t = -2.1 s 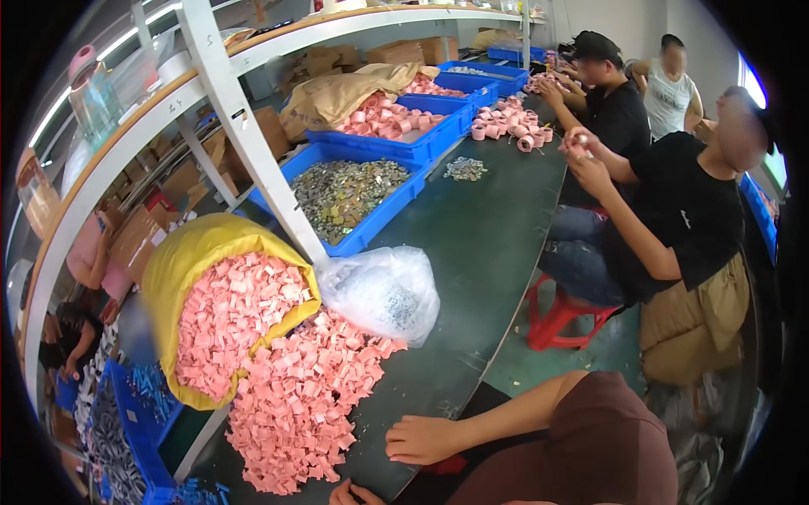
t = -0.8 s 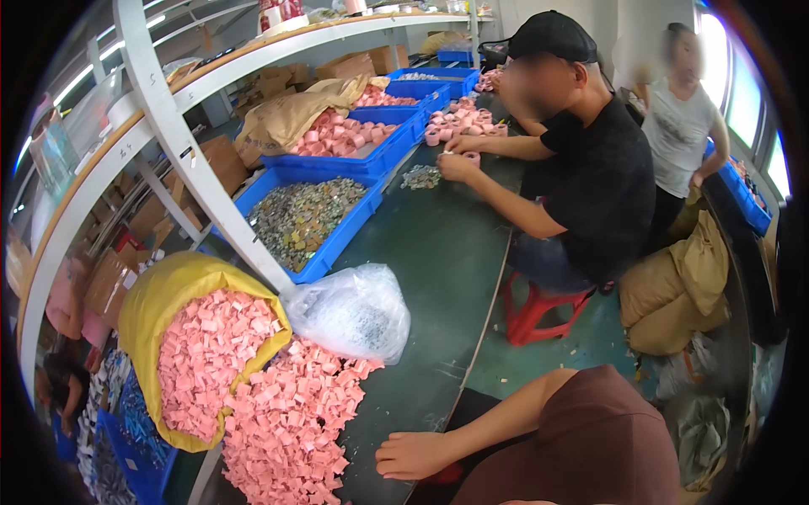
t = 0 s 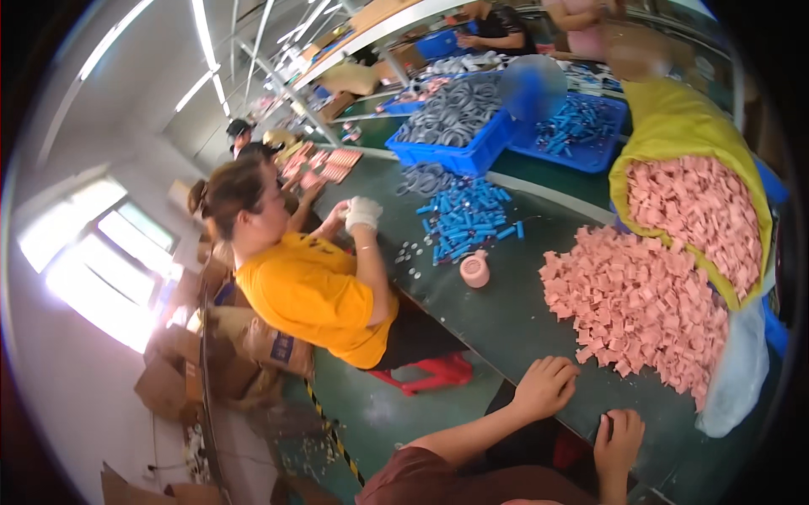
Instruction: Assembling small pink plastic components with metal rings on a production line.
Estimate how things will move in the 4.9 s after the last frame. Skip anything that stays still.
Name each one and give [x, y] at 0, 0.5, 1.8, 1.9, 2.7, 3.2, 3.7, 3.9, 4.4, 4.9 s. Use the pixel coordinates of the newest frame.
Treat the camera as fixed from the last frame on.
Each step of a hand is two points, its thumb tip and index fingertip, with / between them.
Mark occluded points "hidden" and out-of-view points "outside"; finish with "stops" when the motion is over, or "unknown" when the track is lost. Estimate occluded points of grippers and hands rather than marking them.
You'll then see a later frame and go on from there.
right hand: [606, 421]/[613, 418] [711, 394]/[695, 363] unknown

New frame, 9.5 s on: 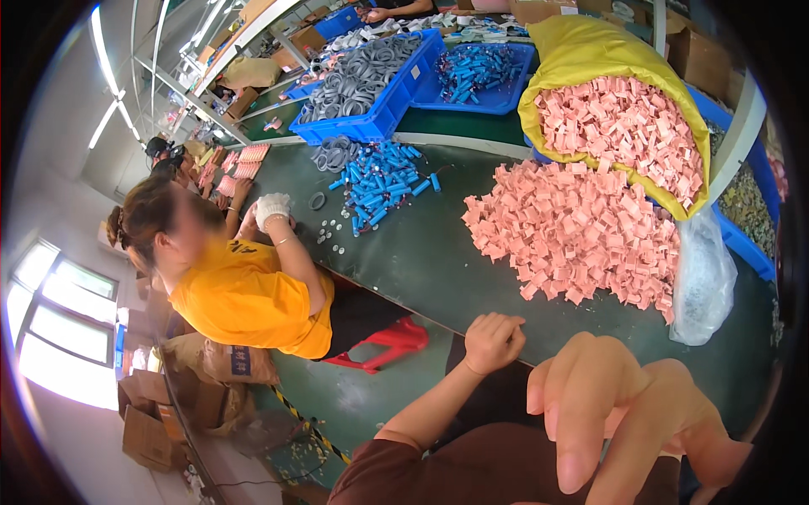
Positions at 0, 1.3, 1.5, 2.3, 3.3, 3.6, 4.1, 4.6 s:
pink cylindrical housing with wired circuit board: hidden [739, 323] [739, 323] [739, 323] [607, 344] [586, 340] [591, 342] [595, 351]
left hand: [514, 325]/[519, 322] [512, 324]/[518, 321] [517, 326]/[522, 323] [495, 320]/[503, 315] [578, 369]/[587, 325] [581, 359]/[584, 315] [580, 361]/[589, 329] [583, 368]/[591, 339]

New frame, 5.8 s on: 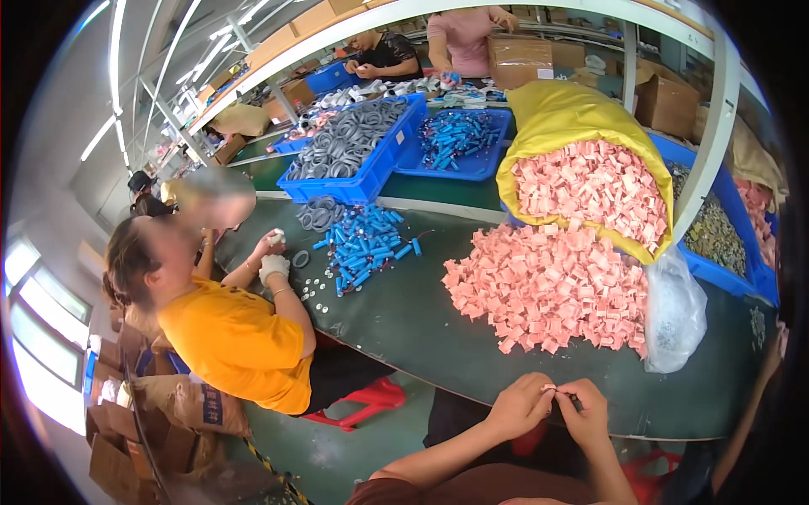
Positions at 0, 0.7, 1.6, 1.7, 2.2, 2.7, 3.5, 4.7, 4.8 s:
pink cylindrical housing with wired circuit board: [551, 394] [542, 405] [535, 398] [534, 399] [536, 393] [545, 407] [537, 411] [567, 373] [567, 372]
small pink plastic clip: hidden hidden hidden hidden [596, 322] [562, 376] [568, 388] [567, 366] [566, 365]
left hand: [550, 393]/[550, 386] [537, 386]/[543, 385] [532, 379]/[540, 380] [530, 380]/[540, 382] [532, 374]/[541, 376] [554, 382]/[566, 379] [556, 388]/[558, 396] [562, 371]/[563, 365] [563, 370]/[562, 365]
right hand: [560, 394]/[562, 391] [554, 390]/[556, 385] [558, 338]/[561, 318] [560, 342]/[561, 322] [600, 324]/[601, 311] [569, 381]/[566, 368] [571, 397]/[568, 381] [570, 376]/[566, 364] [569, 375]/[568, 363]

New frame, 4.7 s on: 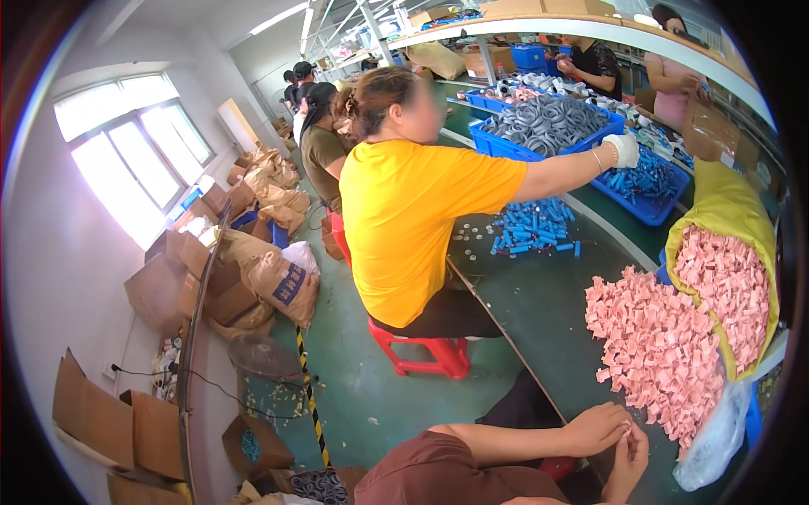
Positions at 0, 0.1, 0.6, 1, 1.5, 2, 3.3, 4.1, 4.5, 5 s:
pink cylindrical housing with wired circuit board: [626, 433] [626, 431] [627, 432] [627, 430] hidden hidden [611, 442] stops
small pink plastic clip: [628, 427] [629, 425] [629, 427] [630, 424] hidden hidden [616, 436] [622, 430] [615, 437] [617, 437]
left hand: [624, 428]/[626, 424] [624, 428]/[625, 424] [624, 428]/[624, 425] [624, 426]/[624, 423] [626, 426]/[624, 424] [627, 428]/[624, 426] [612, 443]/[614, 431] [617, 438]/[617, 428] [613, 442]/[611, 433] [614, 443]/[610, 433]
right hand: [626, 436]/[628, 425] [626, 435]/[630, 425] [627, 436]/[629, 426] [626, 434]/[633, 421] [626, 432]/[632, 423] [626, 432]/[630, 426] [621, 442]/[617, 444] [625, 441]/[624, 442] [621, 441]/[615, 447] [618, 446]/[617, 450]

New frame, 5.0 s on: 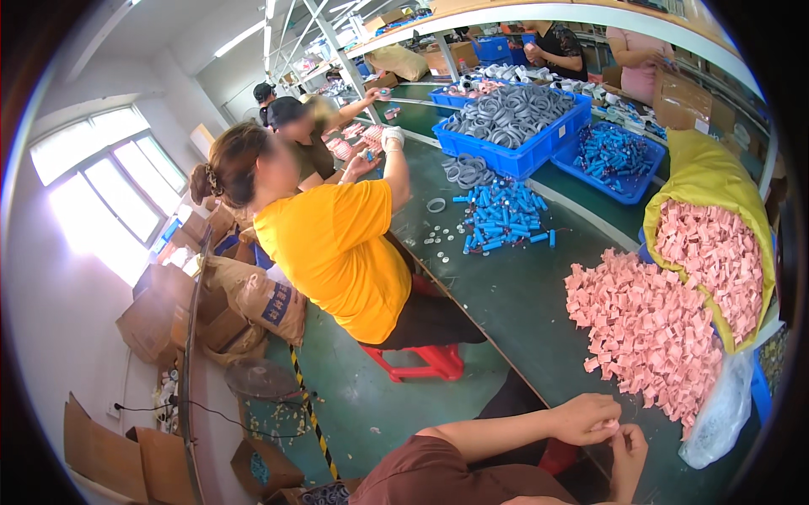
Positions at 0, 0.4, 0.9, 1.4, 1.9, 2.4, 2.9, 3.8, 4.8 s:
pink cylindrical housing with wired circuit board: [609, 428] [606, 432] [610, 425] [599, 424] [598, 423] [591, 424] [586, 424] [593, 429] [596, 427]
small pink plastic clip: [614, 424] [612, 429] [615, 422] [608, 424] [606, 422] [601, 424] [594, 425] [602, 428] [604, 426]
left hand: [611, 432]/[606, 422] [607, 436]/[606, 426] [604, 432]/[614, 417] [599, 430]/[603, 418] [600, 427]/[603, 417] [593, 430]/[602, 415] [587, 429]/[597, 418] [594, 431]/[602, 421] [596, 432]/[603, 421]
right hand: [617, 433]/[617, 437] [617, 436]/[616, 438] [615, 429]/[619, 421] [658, 411]/[665, 401] [672, 400]/[675, 396] [685, 389]/[692, 380] [694, 409]/[698, 404] [710, 429]/[719, 417] [641, 439]/[644, 434]

